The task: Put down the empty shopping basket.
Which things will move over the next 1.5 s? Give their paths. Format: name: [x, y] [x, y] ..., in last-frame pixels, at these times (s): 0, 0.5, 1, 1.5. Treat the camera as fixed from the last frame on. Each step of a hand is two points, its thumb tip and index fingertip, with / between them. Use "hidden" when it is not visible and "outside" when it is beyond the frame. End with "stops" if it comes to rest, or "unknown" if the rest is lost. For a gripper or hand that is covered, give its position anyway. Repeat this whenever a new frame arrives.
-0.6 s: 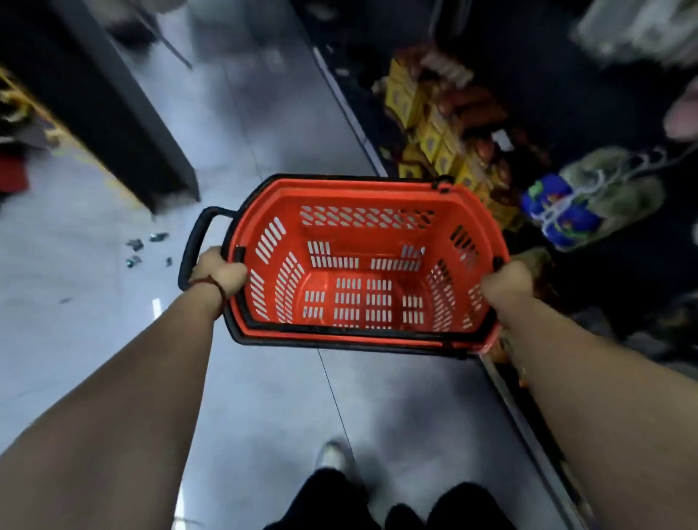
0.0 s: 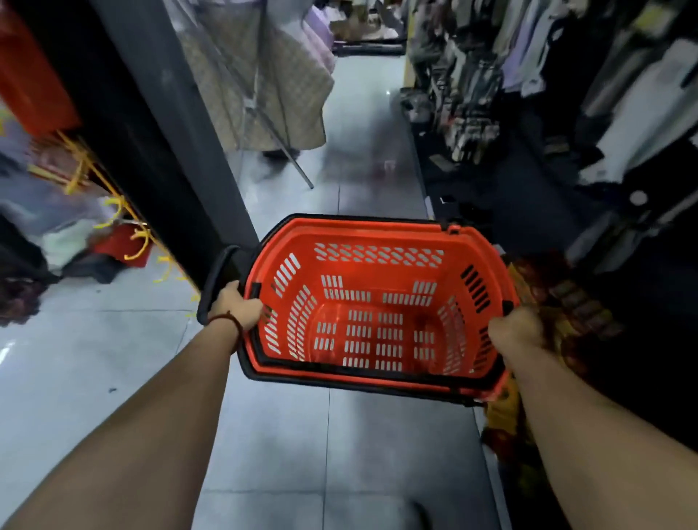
red plastic shopping basket: [373, 308] [356, 156] [328, 116] [310, 155]
left hand: [256, 306]/[253, 296] [289, 162]/[286, 165] [282, 124]/[278, 120] [279, 164]/[271, 166]
right hand: [500, 322]/[508, 320] [427, 153]/[440, 152] [376, 114]/[383, 114] [346, 155]/[355, 152]

